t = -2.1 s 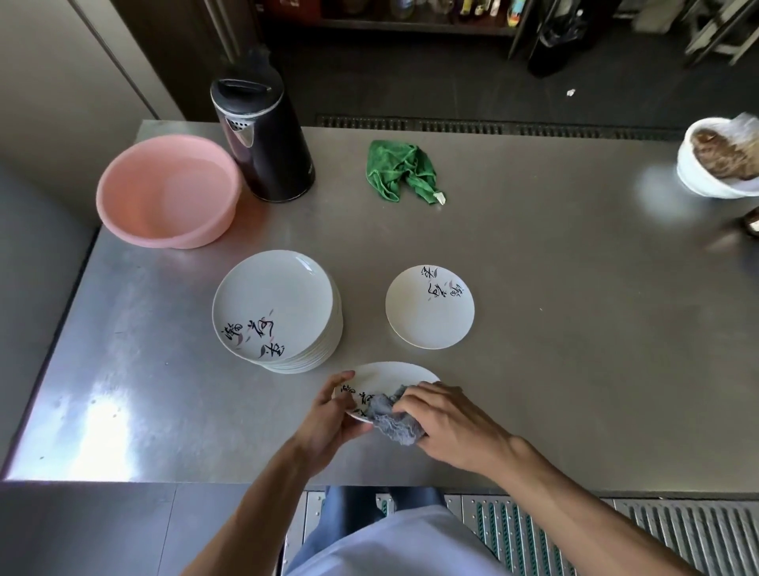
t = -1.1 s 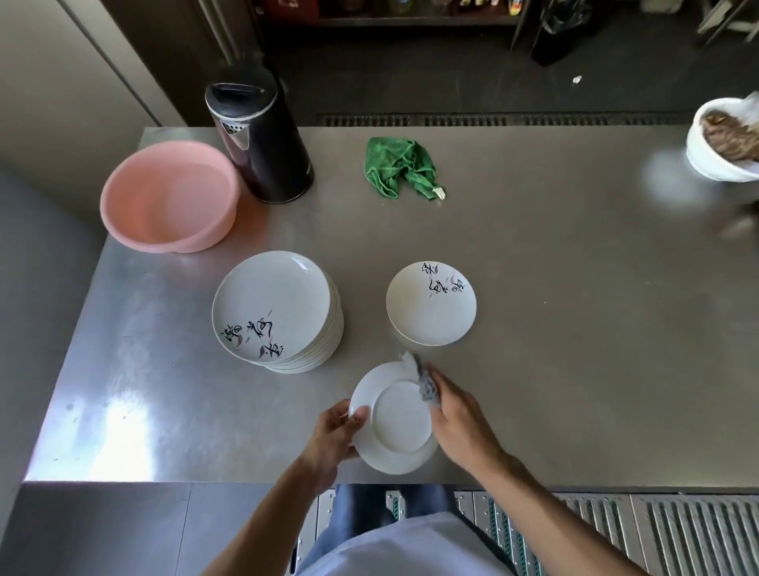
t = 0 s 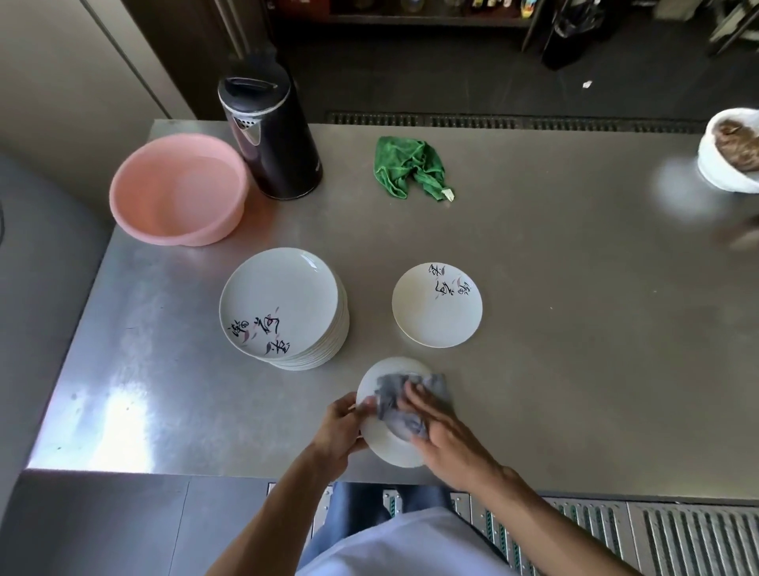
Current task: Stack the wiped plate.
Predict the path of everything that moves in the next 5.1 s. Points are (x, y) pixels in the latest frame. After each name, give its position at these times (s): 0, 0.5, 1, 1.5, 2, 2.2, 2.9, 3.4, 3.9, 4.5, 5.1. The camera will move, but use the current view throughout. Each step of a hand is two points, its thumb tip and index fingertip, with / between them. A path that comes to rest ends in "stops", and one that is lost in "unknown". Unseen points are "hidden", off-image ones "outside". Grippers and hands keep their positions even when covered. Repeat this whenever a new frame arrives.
grey wiping cloth: (407, 401) (387, 375) (429, 365) (427, 368) (409, 371) (429, 375) (386, 380) (378, 381) (398, 378) (368, 387) (388, 381)
white plate with calligraphy: (403, 412) (405, 425) (406, 419) (399, 416) (401, 421) (389, 421) (392, 433) (392, 431) (397, 429) (394, 406) (396, 432)
left hand: (375, 407)/(382, 402) (377, 409)/(384, 404) (383, 412)/(384, 411) (377, 409)/(383, 396) (386, 420)/(388, 404) (375, 421)/(380, 408) (382, 426)/(388, 414) (373, 420)/(377, 407) (380, 424)/(383, 407) (375, 421)/(384, 412) (383, 433)/(385, 421)
right hand: (409, 420)/(403, 386) (384, 399)/(375, 373) (429, 368)/(422, 370) (419, 378)/(422, 358) (410, 384)/(409, 364) (425, 383)/(417, 398) (384, 405)/(388, 374) (378, 406)/(372, 375) (392, 403)/(389, 376) (364, 413)/(358, 384) (386, 406)/(374, 380)

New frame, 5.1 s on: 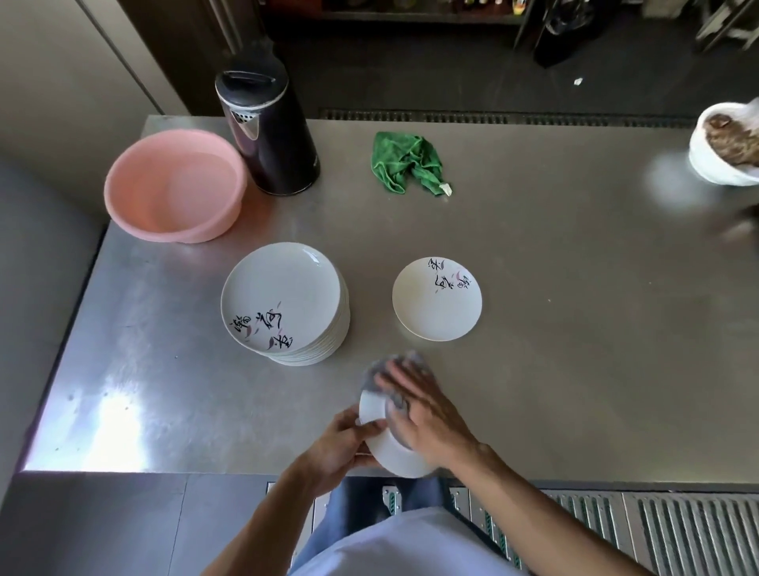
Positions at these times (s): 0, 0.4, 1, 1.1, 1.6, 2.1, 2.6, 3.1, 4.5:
grey wiping cloth: (391, 374) (412, 377) (390, 369) (407, 365) (407, 363) (404, 380) (458, 355) (515, 318) (475, 305)
white plate with calligraphy: (401, 424) (395, 415) (397, 416) (397, 409) (399, 416) (398, 397) (426, 374) (459, 354) (440, 293)
left hand: (388, 425)/(389, 414) (370, 411)/(380, 393) (377, 415)/(379, 399) (380, 417)/(378, 400) (382, 410)/(383, 392) (377, 384)/(382, 374) (388, 350)/(378, 363) (407, 356)/(414, 345) (406, 307)/(404, 293)
right hand: (390, 398)/(378, 374) (402, 394)/(395, 369) (394, 397)/(385, 368) (412, 384)/(410, 356) (405, 378)/(393, 355) (407, 411)/(407, 375) (448, 359)/(452, 349) (491, 324)/(500, 312) (488, 286)/(481, 291)

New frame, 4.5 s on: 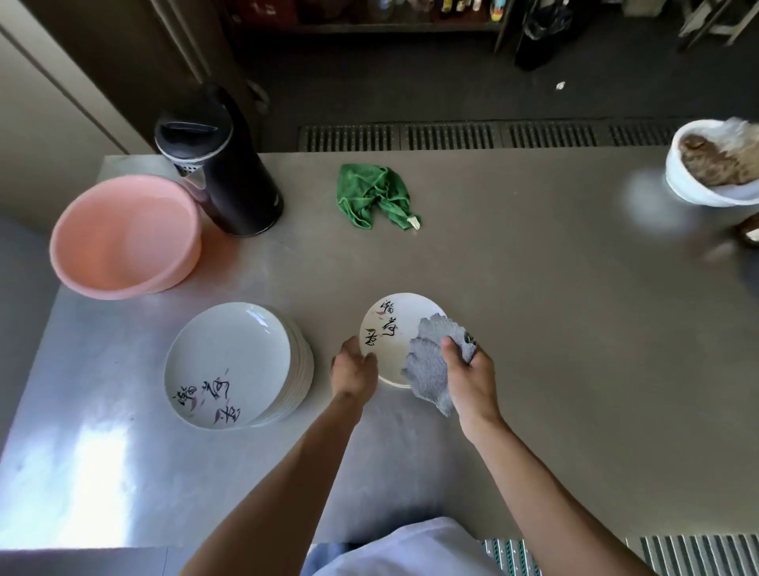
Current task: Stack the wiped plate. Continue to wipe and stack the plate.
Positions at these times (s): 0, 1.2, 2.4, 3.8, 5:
grey wiping cloth: (435, 360) (308, 327) (392, 429) (380, 422) (385, 416)
white plate with calligraphy: (228, 365) (247, 359) (391, 452) (386, 462) (378, 462)
left hand: (367, 358)/(366, 341) (174, 393)/(185, 380) (338, 482)/(359, 446) (335, 476)/(352, 443) (345, 489)/(355, 456)
right hand: (448, 339)/(441, 344) (308, 331)/(298, 331) (381, 457)/(381, 415) (361, 455)/(366, 418) (365, 443)/(372, 411)

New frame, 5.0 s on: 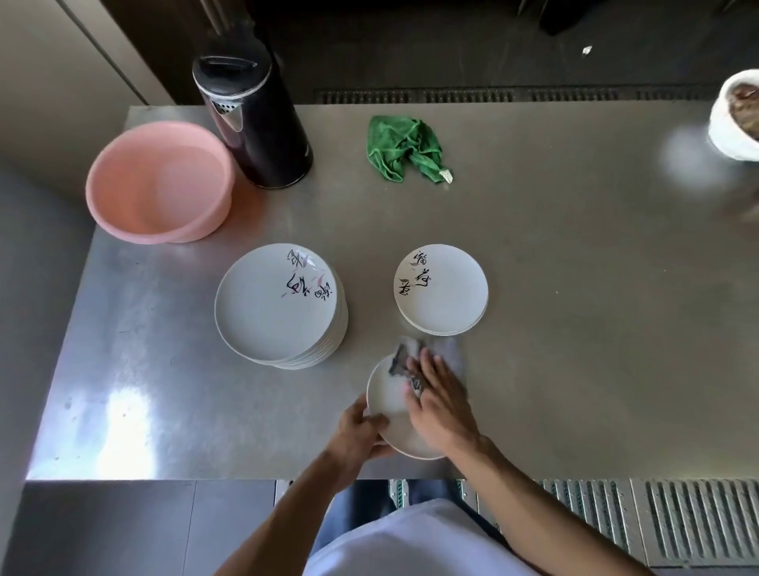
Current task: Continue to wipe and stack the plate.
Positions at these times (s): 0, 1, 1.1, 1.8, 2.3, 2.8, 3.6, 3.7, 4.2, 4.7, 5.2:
grey wiping cloth: (423, 361) (403, 373) (398, 374) (409, 376) (390, 382) (405, 408) (468, 366) (453, 372) (442, 393) (428, 384) (401, 368)
white plate with calligraphy: (415, 405) (423, 410) (419, 413) (411, 406) (417, 416) (411, 390) (425, 413) (424, 411) (421, 407) (415, 411) (424, 417)
left hand: (386, 426)/(394, 397) (396, 431)/(402, 411) (386, 433)/(396, 412) (384, 419)/(391, 404) (391, 444)/(397, 418) (378, 399)/(373, 366) (400, 403)/(401, 403) (400, 400)/(402, 398) (395, 386)/(398, 389) (387, 398)/(393, 397) (396, 401)/(399, 396)
right hand: (405, 385)/(409, 357) (393, 399)/(394, 370) (398, 399)/(396, 370) (406, 400)/(414, 371) (391, 408)/(386, 378) (418, 439)/(406, 419) (465, 388)/(463, 345) (458, 397)/(450, 351) (442, 425)/(439, 386) (430, 412)/(425, 379) (399, 395)/(388, 365)

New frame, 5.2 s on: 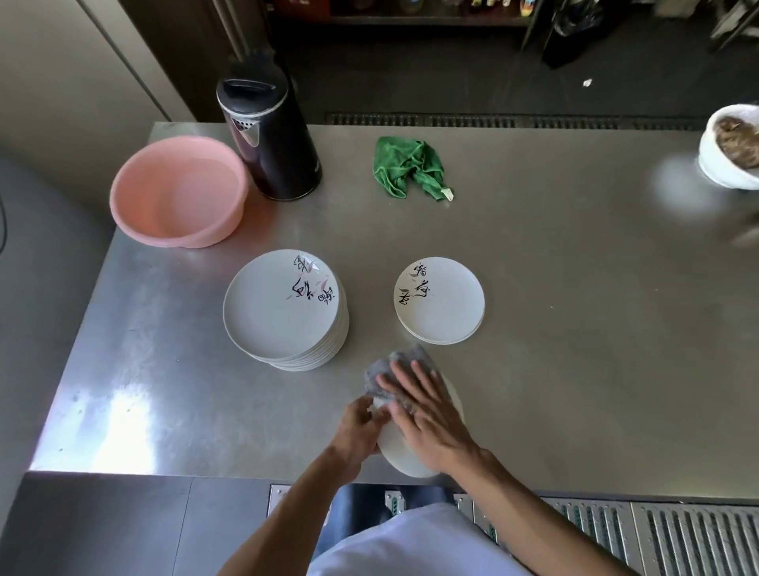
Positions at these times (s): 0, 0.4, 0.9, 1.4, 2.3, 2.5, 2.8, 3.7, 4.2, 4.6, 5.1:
grey wiping cloth: (397, 372) (428, 361) (420, 366) (410, 368) (425, 358) (399, 362) (394, 364) (417, 361) (391, 376) stops
white plate with calligraphy: (419, 422) (405, 409) (407, 422) (410, 414) (410, 421) (402, 410) (400, 426) (397, 408) (399, 423) (402, 419) (404, 435)
left hand: (391, 404)/(395, 401) (389, 397)/(387, 397) (391, 421)/(395, 406) (401, 420)/(401, 407) (395, 416)/(399, 404) (390, 411)/(393, 399) (386, 411)/(395, 408) (390, 420)/(390, 404) (391, 431)/(394, 415) (397, 432)/(397, 413) (396, 433)/(398, 420)
right hand: (394, 398)/(386, 370) (432, 373)/(431, 351) (415, 379)/(409, 358) (409, 388)/(402, 365) (414, 374)/(406, 355) (406, 381)/(394, 362) (400, 381)/(388, 361) (420, 378)/(426, 365) (390, 400)/(379, 374) (401, 389)/(390, 371) (403, 391)/(394, 367)

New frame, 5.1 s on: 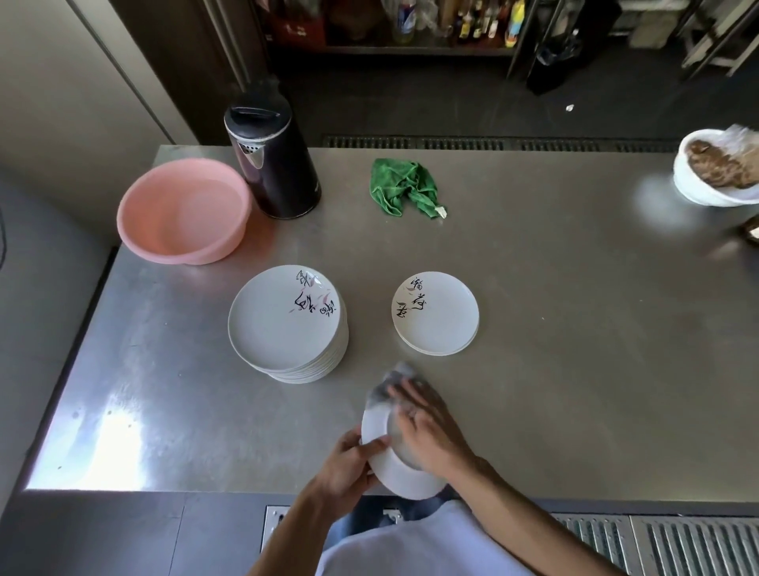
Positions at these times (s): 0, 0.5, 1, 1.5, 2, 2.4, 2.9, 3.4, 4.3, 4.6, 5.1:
grey wiping cloth: (395, 384) (411, 381) (443, 370) (500, 344) (468, 367) (464, 369) (433, 340) (355, 316) (349, 319) (350, 320) (444, 310)
white plate with calligraphy: (404, 443) (400, 438) (418, 392) (432, 362) (428, 315) (434, 309) stops
white plate with calligraphy: (283, 318) (283, 318) (283, 318) (283, 318) (283, 318) (283, 318) (283, 318) (290, 317) (290, 321) (288, 322) (374, 317)
left hand: (397, 441)/(399, 429) (388, 438)/(390, 423) (373, 373)/(390, 382) (404, 389)/(403, 378) (415, 341)/(401, 327) (417, 343)/(407, 324) (388, 312)/(398, 307) (243, 343)/(247, 332) (240, 349)/(245, 331) (237, 353)/(253, 334) (325, 342)/(326, 316)
right hand: (403, 400)/(394, 377) (416, 402)/(408, 376) (437, 381)/(439, 380) (486, 349)/(491, 340) (473, 360)/(479, 373) (468, 370)/(470, 376) (436, 337)/(434, 347) (357, 308)/(355, 328) (347, 315)/(348, 333) (349, 316)/(346, 336) (452, 303)/(438, 311)

